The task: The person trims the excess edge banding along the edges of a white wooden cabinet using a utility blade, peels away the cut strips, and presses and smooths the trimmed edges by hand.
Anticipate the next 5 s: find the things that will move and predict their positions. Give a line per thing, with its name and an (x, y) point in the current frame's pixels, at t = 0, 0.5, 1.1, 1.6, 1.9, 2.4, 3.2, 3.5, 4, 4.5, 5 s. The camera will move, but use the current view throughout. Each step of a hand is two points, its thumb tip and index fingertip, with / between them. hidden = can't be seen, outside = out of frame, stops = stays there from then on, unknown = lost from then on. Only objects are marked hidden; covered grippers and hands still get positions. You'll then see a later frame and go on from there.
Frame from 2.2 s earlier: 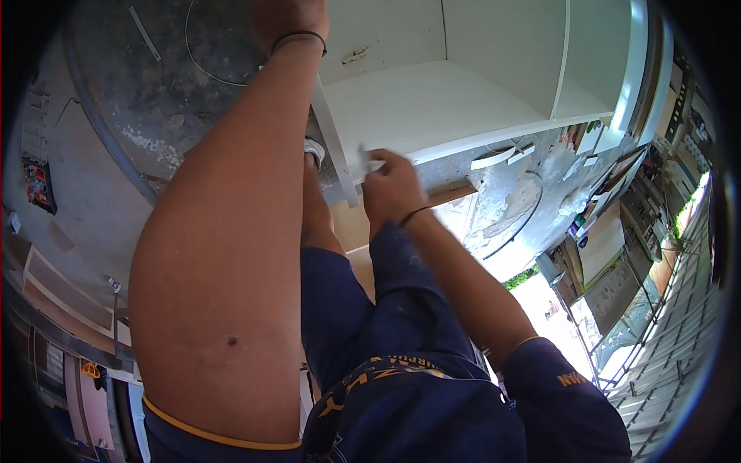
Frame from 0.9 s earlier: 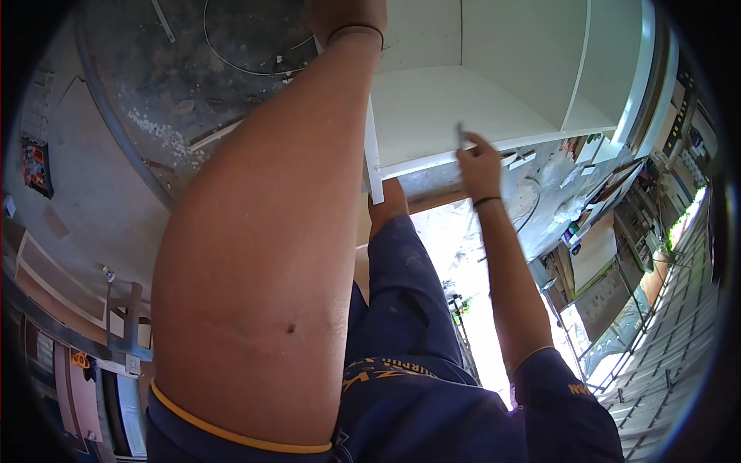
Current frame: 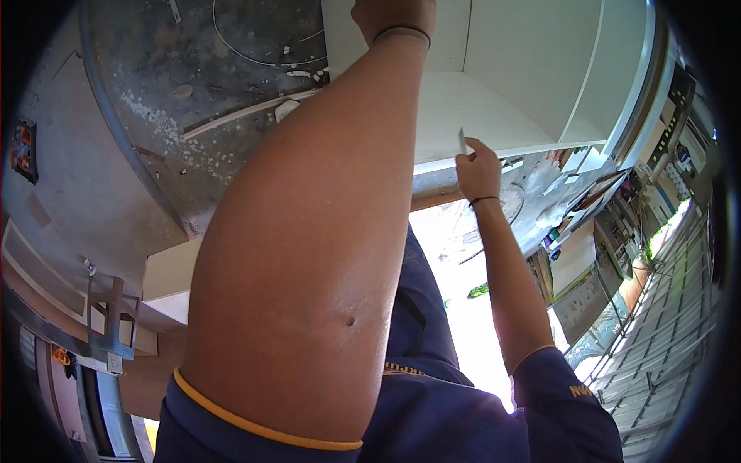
metal utility blade: (463, 141) (423, 153) (431, 145) (417, 152) (450, 144) (449, 144) (416, 152) (416, 155) (517, 141) (512, 140) (505, 143)
right hand: (451, 158)/(452, 146) (424, 165)/(423, 152) (432, 161)/(431, 150) (417, 166)/(415, 154) (454, 162)/(451, 146) (442, 164)/(443, 149) (414, 164)/(413, 155) (431, 168)/(427, 154) (514, 149)/(511, 137) (509, 149)/(504, 139) (503, 150)/(498, 143)

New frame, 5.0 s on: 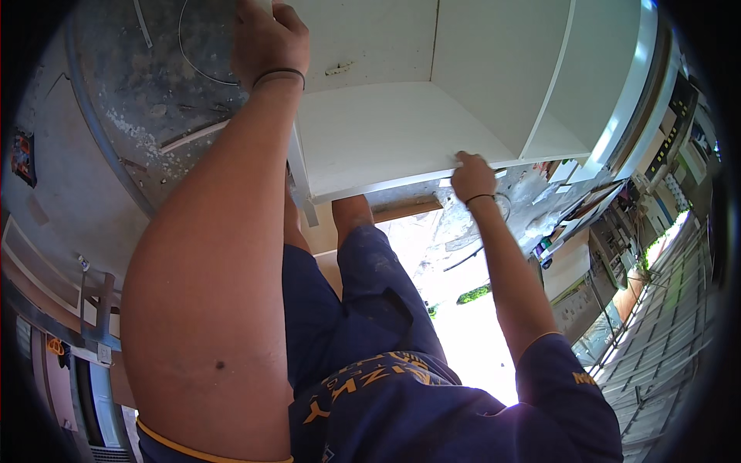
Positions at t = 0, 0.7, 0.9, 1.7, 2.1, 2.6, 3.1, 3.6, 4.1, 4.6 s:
metal utility blade: (456, 161) (310, 199) (445, 151) (407, 172) (416, 168) (427, 163) (505, 151) (508, 150) (388, 174) (419, 164)
left hand: (281, 1)/(255, 13) (272, 4)/(247, 17) (274, 2)/(248, 14) (260, 5)/(230, 23) stops
right hand: (452, 169)/(449, 160) (345, 198)/(339, 185) (450, 164)/(444, 149) (423, 183)/(414, 171) (520, 162)/(511, 152) (443, 179)/(435, 168) (518, 160)/(509, 149) (511, 161)/(504, 147) (415, 178)/(407, 164) (449, 171)/(437, 158)

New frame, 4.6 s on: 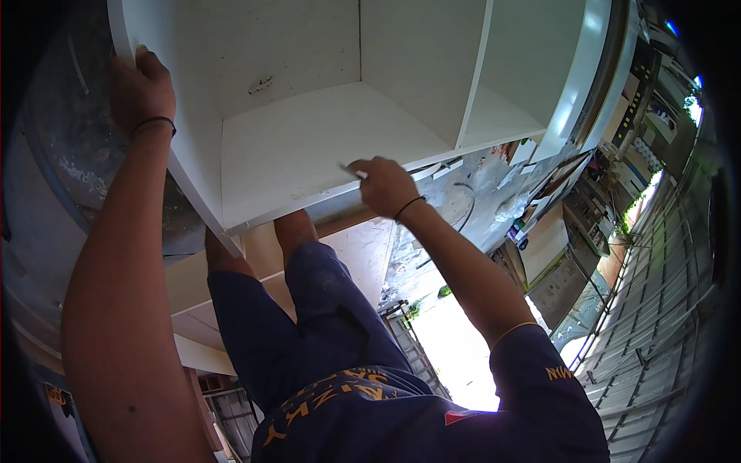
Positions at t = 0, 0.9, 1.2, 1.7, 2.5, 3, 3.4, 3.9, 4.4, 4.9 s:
metal utility blade: (350, 171) (329, 179) (423, 149) (362, 167) (395, 133) (459, 95) (452, 117) (450, 140) (451, 137) (301, 180)
left hand: (147, 42)/(128, 62) (151, 39)/(130, 58) (154, 34)/(133, 54) (155, 35)/(133, 55) (150, 39)/(131, 58) (136, 34)/(115, 50) (132, 29)/(107, 45) (137, 27)/(114, 42) (141, 31)/(119, 52) (143, 35)/(118, 55)
right hand: (382, 175)/(369, 162) (344, 190)/(336, 176) (420, 161)/(415, 149) (365, 180)/(361, 171) (406, 151)/(394, 135) (483, 110)/(471, 98) (468, 136)/(460, 127) (460, 151)/(453, 142) (457, 151)/(449, 137) (323, 204)/(313, 187)

